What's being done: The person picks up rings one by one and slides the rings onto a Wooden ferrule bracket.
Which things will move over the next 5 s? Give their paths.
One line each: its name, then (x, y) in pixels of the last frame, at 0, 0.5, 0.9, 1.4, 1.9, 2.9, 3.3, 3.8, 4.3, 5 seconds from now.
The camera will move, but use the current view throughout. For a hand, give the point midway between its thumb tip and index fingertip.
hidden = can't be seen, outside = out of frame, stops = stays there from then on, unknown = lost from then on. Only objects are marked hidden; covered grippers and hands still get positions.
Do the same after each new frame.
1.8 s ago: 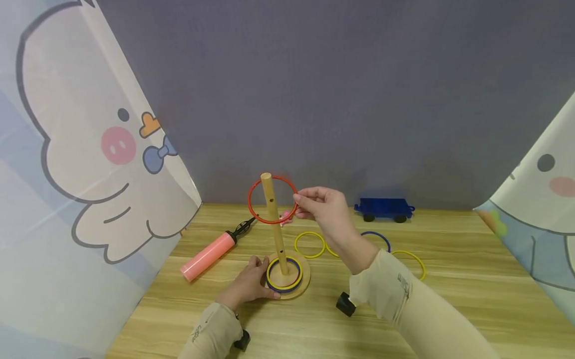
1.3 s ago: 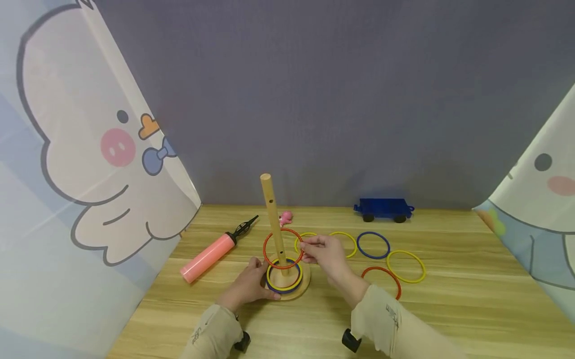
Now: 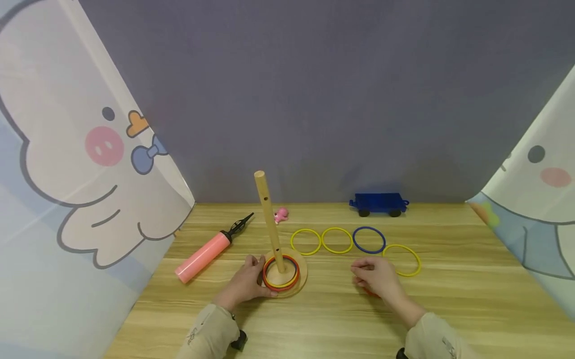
red plastic ring: (376, 280) (377, 280) (377, 281) (372, 292) (339, 288) (283, 264) (272, 238) (270, 188) (272, 202) (281, 268)
right hand: (354, 275) (395, 286) (401, 292) (394, 298) (357, 288) (302, 256) (295, 231) (295, 187) (294, 202) (297, 266)

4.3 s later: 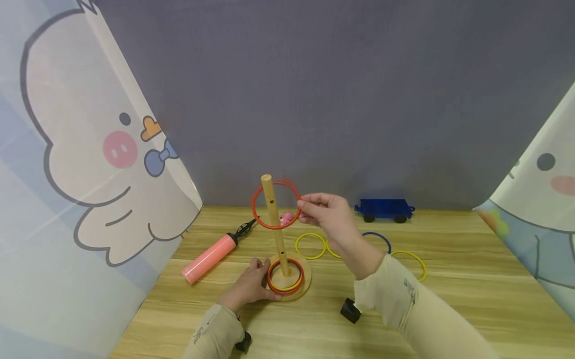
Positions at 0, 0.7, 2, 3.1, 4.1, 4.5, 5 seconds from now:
red plastic ring: (277, 204) (285, 271) (284, 276) stops
yellow plastic ring: (407, 266) (407, 266) (407, 266) (405, 281) (350, 291) (324, 286) (294, 276)
right hand: (298, 204) (301, 269) (376, 276) (435, 292) (368, 290) (340, 282) (312, 271)

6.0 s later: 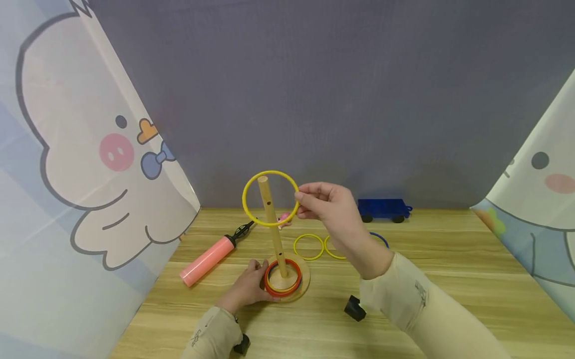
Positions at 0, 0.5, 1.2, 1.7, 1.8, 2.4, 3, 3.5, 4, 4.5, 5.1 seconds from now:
yellow plastic ring: (271, 198) (275, 212) (284, 271) stops
blue plastic ring: (373, 245) (373, 245) (373, 245) (373, 245) (373, 245) (373, 245) (373, 245) (373, 263) (360, 273) (335, 280) (300, 269)
right hand: (295, 195) (295, 209) (300, 266) (308, 272) (316, 270) (371, 254) (390, 262) (395, 270) (380, 276) (353, 280) (317, 263)

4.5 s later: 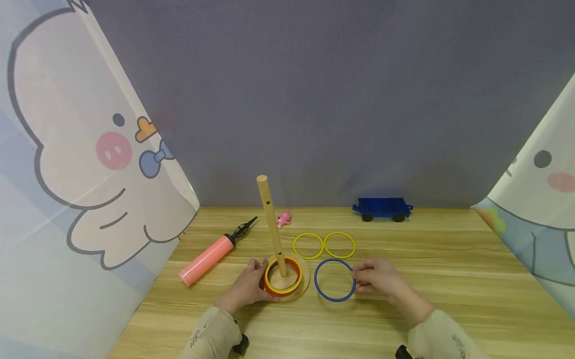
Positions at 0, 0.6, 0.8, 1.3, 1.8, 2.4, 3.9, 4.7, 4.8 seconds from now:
blue plastic ring: (335, 280) (299, 269) (289, 255) (272, 216) (273, 196) (277, 247) (281, 279) stops
right hand: (353, 280) (316, 263) (307, 250) (294, 208) (294, 190) (294, 242) (327, 265) (355, 252) (355, 253)

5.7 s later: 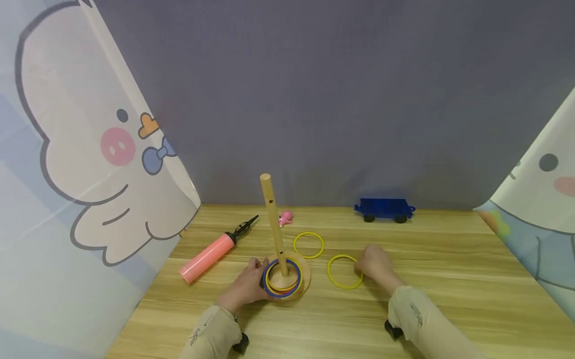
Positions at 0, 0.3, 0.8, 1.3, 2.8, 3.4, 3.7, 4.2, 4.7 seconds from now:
yellow plastic ring: (345, 272) (339, 282) (316, 287) (290, 277) (279, 208) (284, 261) (285, 271) (292, 265) (292, 265)
right hand: (367, 274) (358, 284) (332, 284) (308, 268) (300, 204) (300, 259) (300, 269) (312, 259) (323, 257)

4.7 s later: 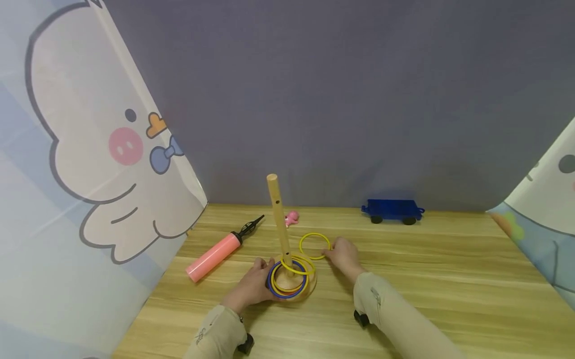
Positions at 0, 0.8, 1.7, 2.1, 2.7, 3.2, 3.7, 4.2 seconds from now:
yellow plastic ring: (314, 246) (331, 261) (335, 272) (318, 267) (290, 233) (282, 191) (287, 226) (289, 268)
right hand: (329, 259) (347, 265) (350, 265) (335, 258) (313, 223) (306, 186) (306, 222) (304, 264)

